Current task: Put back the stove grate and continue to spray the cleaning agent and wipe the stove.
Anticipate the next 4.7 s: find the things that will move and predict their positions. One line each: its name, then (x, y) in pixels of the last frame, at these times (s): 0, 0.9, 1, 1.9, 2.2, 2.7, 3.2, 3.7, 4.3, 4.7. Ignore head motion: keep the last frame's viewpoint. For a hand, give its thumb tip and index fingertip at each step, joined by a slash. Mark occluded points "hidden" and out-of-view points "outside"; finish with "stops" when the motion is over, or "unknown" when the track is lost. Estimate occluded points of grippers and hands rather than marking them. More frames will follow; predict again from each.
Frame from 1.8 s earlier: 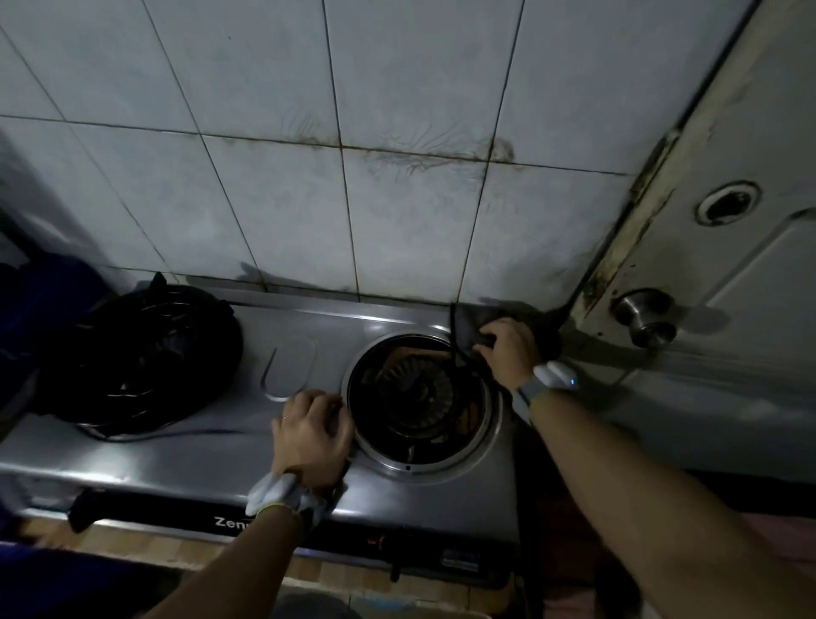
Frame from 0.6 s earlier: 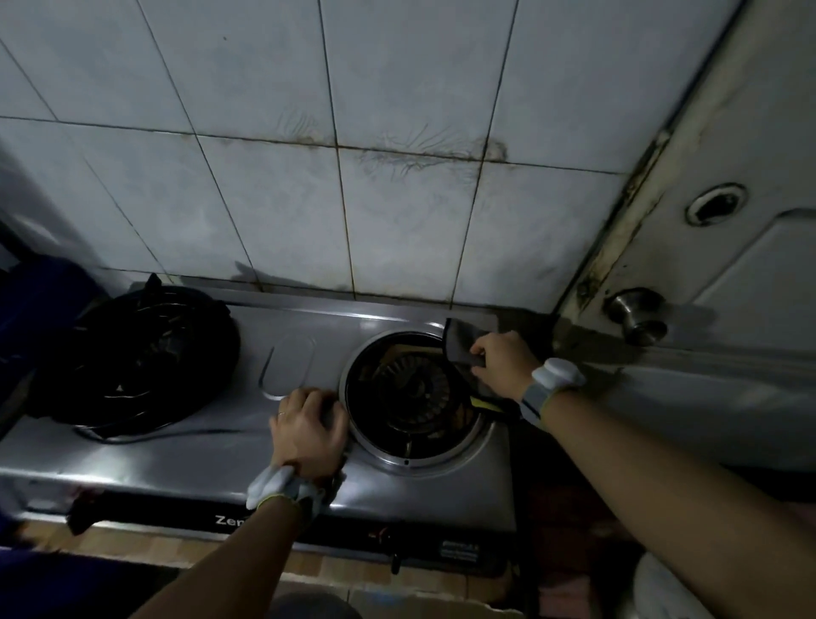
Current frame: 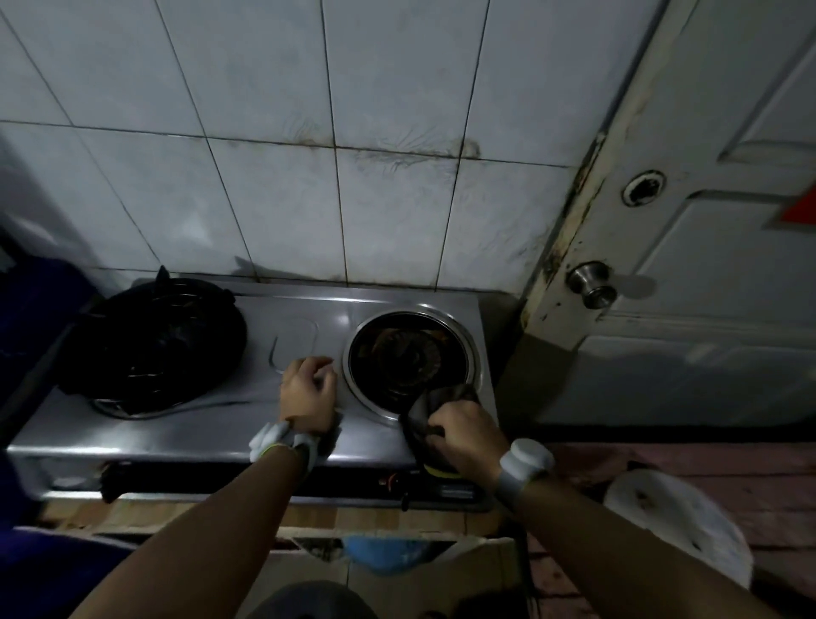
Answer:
dark gray and yellow cleaning cloth: (431, 419) (364, 300) (361, 305) (446, 406) (477, 370) (438, 307) (365, 310) (362, 314) (452, 321) (460, 383)
left hand: (328, 370)/(332, 367) (270, 375)/(276, 370) (271, 374)/(276, 370) (290, 390)/(287, 383) (306, 393)/(298, 382) (308, 391)/(297, 375) (314, 395)/(300, 373) (308, 393)/(296, 376) (301, 393)/(292, 380) (298, 393)/(293, 381)
right hand: (426, 430)/(432, 430) (361, 317)/(362, 294) (357, 326)/(358, 305) (452, 436)/(455, 431) (477, 383)/(475, 364) (433, 314)/(433, 312) (379, 319)/(370, 317) (374, 324)/(367, 315) (455, 347)/(466, 343) (461, 388)/(474, 399)

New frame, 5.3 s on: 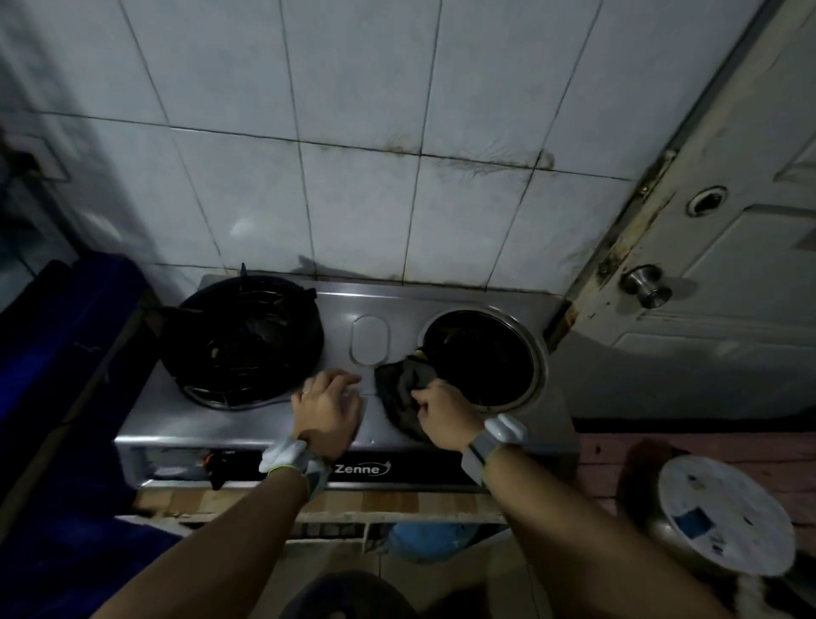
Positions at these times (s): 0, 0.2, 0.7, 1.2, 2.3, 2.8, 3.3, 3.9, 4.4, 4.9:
dark gray and yellow cleaning cloth: (405, 391) (350, 377) (360, 380) stops
small green spray bottle with white trigger: hidden hidden outside outside (215, 499) (295, 483) (405, 485) (517, 473) (582, 488) (470, 465)
left hand: (355, 393)/(357, 384) (313, 393)/(318, 389) (38, 457)/(56, 443) outside (99, 541)/(119, 538) (186, 532)/(198, 537) (292, 514)/(294, 486) (406, 480)/(418, 433) (421, 475)/(425, 428) (428, 470)/(425, 457)
right hand: (420, 406)/(413, 400) (362, 399)/(357, 391) (129, 455)/(132, 451) (81, 509)/(79, 504) (177, 525)/(187, 510) (271, 500)/(286, 493) (397, 502)/(400, 493) (511, 486)/(514, 491) (575, 502)/(576, 503) (460, 488)/(463, 449)

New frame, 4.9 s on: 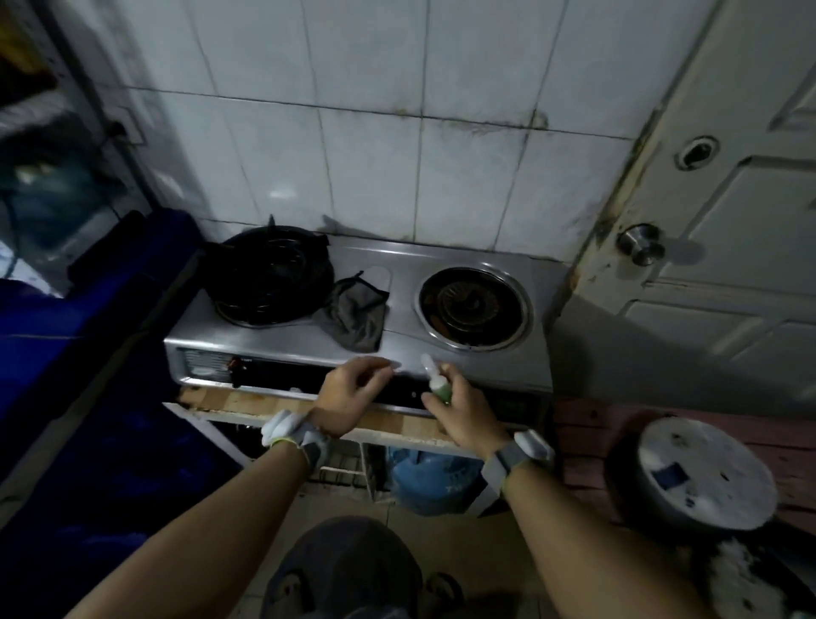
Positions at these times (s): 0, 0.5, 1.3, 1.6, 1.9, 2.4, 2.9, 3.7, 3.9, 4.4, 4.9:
dark gray and yellow cleaning cloth: (354, 311) (354, 311) (354, 311) (354, 311) (354, 311) (327, 341) (276, 351) (195, 340) (235, 341) (210, 386) (190, 355)
small green spray bottle with white trigger: (440, 385) (177, 377) outside stops
left hand: (393, 372)/(396, 367) (162, 362)/(162, 362) outside outside (35, 302)/(37, 295) (281, 345)/(281, 347) (233, 334)/(234, 328) (208, 325)/(205, 313) (246, 343)/(239, 336) (217, 384)/(205, 382) (196, 348)/(181, 347)
right hand: (423, 395)/(434, 369) (166, 402)/(172, 335) (140, 378)/(137, 356) (181, 366)/(173, 361) (300, 331)/(302, 315) (301, 349)/(300, 336) (302, 343)/(287, 339) (305, 343)/(301, 334) (304, 344)/(304, 335) (301, 345)/(302, 336) (297, 346)/(300, 326)

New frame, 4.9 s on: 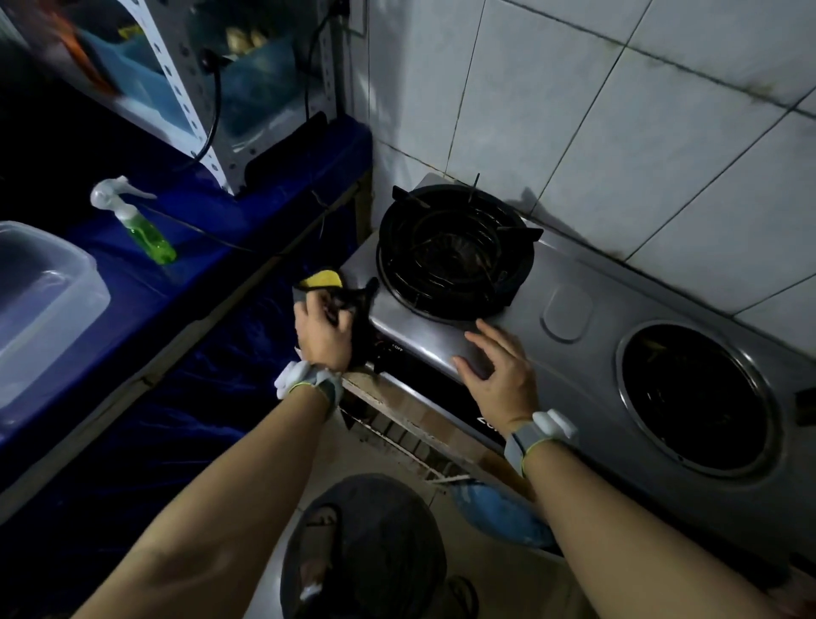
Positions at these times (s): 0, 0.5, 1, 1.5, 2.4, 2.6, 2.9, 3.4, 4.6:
dark gray and yellow cleaning cloth: (334, 311) (357, 304) (403, 390) (436, 402) (416, 400) (375, 393) (395, 367) (386, 353) (374, 363)
left hand: (344, 310)/(329, 301) (370, 305)/(359, 298) (400, 388)/(393, 389) (446, 391)/(433, 375) (423, 405)/(417, 392) (367, 377)/(362, 370) (397, 368)/(393, 356) (385, 352)/(377, 338) (386, 374)/(373, 350)
right hand: (457, 358)/(468, 335) (467, 357)/(466, 342) (482, 359)/(476, 348) (488, 361)/(476, 351) (485, 361)/(475, 354) (485, 361)/(474, 354) (485, 362)/(475, 352) stops

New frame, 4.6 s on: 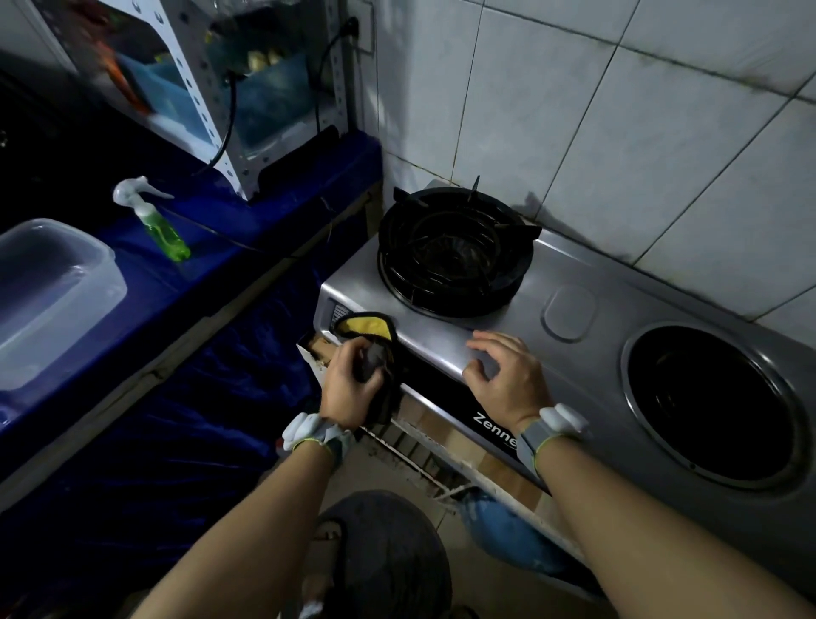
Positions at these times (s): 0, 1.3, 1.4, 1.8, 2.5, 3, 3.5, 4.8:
dark gray and yellow cleaning cloth: (370, 357) (431, 339) (434, 334) (505, 412) (470, 431) (486, 428) (620, 488) (722, 556)
left hand: (382, 369)/(370, 345) (440, 368)/(449, 360) (438, 362)/(448, 353) (517, 434)/(521, 423) (510, 367)/(511, 354) (506, 356)/(504, 357) (506, 371)/(509, 358) (574, 438)/(572, 400)
right hand: (475, 360)/(468, 348) (501, 357)/(496, 340) (520, 363)/(519, 344) (573, 428)/(577, 405) (467, 415)/(467, 432) (482, 424)/(494, 423) (577, 471)/(611, 486) (708, 561)/(713, 544)

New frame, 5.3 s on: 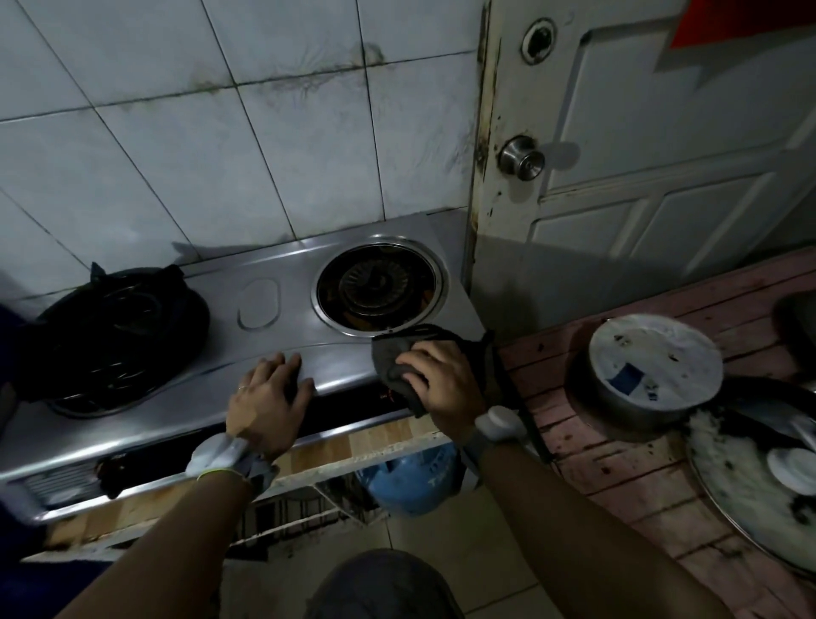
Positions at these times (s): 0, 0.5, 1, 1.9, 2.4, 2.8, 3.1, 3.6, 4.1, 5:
dark gray and yellow cleaning cloth: (418, 361) (391, 359) (407, 406) (394, 391) (393, 389) (429, 387) (440, 355) (474, 387) (453, 398) (403, 352)
right hand: (408, 371)/(402, 361) (382, 381)/(377, 368) (409, 408)/(412, 395) (392, 397)/(403, 378) (394, 395)/(397, 379) (452, 364)/(456, 359) (419, 358)/(415, 342) (458, 399)/(461, 376) (449, 402)/(449, 385) (390, 374)/(389, 358)

